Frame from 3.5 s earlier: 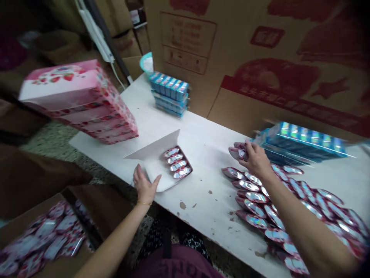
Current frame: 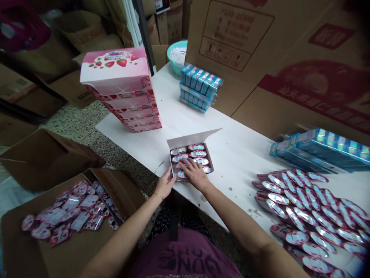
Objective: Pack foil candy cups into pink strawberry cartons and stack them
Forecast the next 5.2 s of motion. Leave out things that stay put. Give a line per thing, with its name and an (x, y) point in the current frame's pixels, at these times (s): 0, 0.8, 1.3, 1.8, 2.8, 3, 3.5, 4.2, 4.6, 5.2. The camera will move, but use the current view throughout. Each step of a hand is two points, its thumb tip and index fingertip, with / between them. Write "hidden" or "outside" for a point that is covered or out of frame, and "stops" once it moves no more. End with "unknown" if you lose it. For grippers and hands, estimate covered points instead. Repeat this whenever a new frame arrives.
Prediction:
left hand: (176, 177)/(172, 166) (176, 171)/(172, 159) (174, 157)/(172, 150) (173, 154)/(169, 146) (183, 178)/(185, 160) (183, 175)/(183, 158) (175, 171)/(172, 171) (176, 171)/(171, 166) (182, 171)/(185, 158) (181, 170)/(183, 161)
right hand: (186, 179)/(181, 163) (185, 168)/(180, 165) (207, 153)/(203, 148) (204, 151)/(204, 141) (199, 175)/(190, 161) (202, 174)/(199, 160) (207, 171)/(208, 172) (208, 173)/(207, 176) (205, 174)/(204, 161) (203, 171)/(193, 165)

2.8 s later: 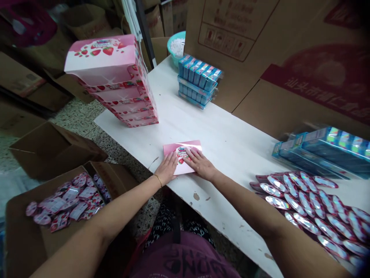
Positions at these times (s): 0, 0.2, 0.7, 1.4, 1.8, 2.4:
left hand: (176, 174)/(178, 156) (175, 171)/(176, 154) (167, 167)/(164, 167) (168, 167)/(163, 162) (173, 167)/(176, 154) (173, 166)/(175, 156)
right hand: (193, 172)/(183, 157) (194, 171)/(193, 157) (200, 168)/(201, 170) (201, 170)/(200, 174) (197, 171)/(196, 158) (195, 168)/(186, 161)

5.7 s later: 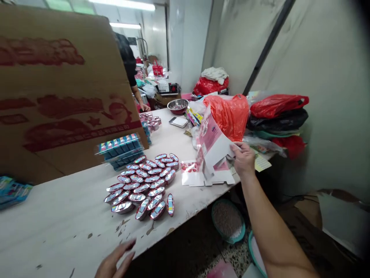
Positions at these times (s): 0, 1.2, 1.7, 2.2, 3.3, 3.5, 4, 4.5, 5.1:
pink strawberry carton: (213, 145) outside outside outside (25, 257) (26, 250) (44, 263) (42, 269) (47, 267)
right hand: (231, 148)/(229, 147) outside unknown

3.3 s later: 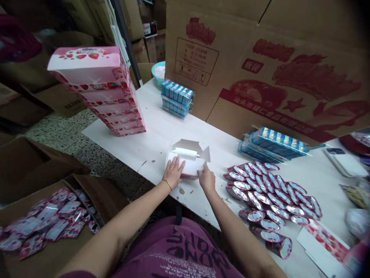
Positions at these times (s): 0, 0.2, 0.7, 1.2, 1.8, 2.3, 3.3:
pink strawberry carton: (188, 159) (192, 157) (192, 171) (191, 174) (190, 172) (188, 172) (186, 175)
left hand: (181, 179)/(184, 161) (182, 174)/(190, 160) (176, 181)/(189, 173) (179, 190)/(190, 177) (181, 171)/(187, 165) (179, 163)/(181, 152) (181, 171)/(185, 157)
right hand: (200, 171)/(203, 162) (204, 171)/(203, 163) (219, 182)/(220, 172) (203, 173)/(208, 164) (202, 167)/(203, 165) (204, 167)/(201, 159) (194, 171)/(191, 159)

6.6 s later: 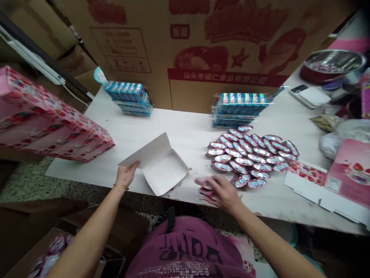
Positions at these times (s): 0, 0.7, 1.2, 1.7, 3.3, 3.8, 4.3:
pair of foil candy cups: (208, 190) (169, 154) stops
pair of foil candy cups: (216, 148) (215, 149) (206, 146) (171, 166) stops
pair of foil candy cups: hidden hidden hidden (223, 139) (221, 138) (220, 140) (152, 177)
left hand: (140, 161)/(140, 159) (139, 158)/(139, 156) (139, 157)/(141, 158) (140, 152)/(140, 153) unknown
right hand: (207, 197)/(203, 179) (209, 153)/(211, 139) (206, 153)/(202, 140) (174, 174)/(164, 171) (214, 141)/(222, 131) (220, 145)/(222, 132) (166, 185)/(152, 168)

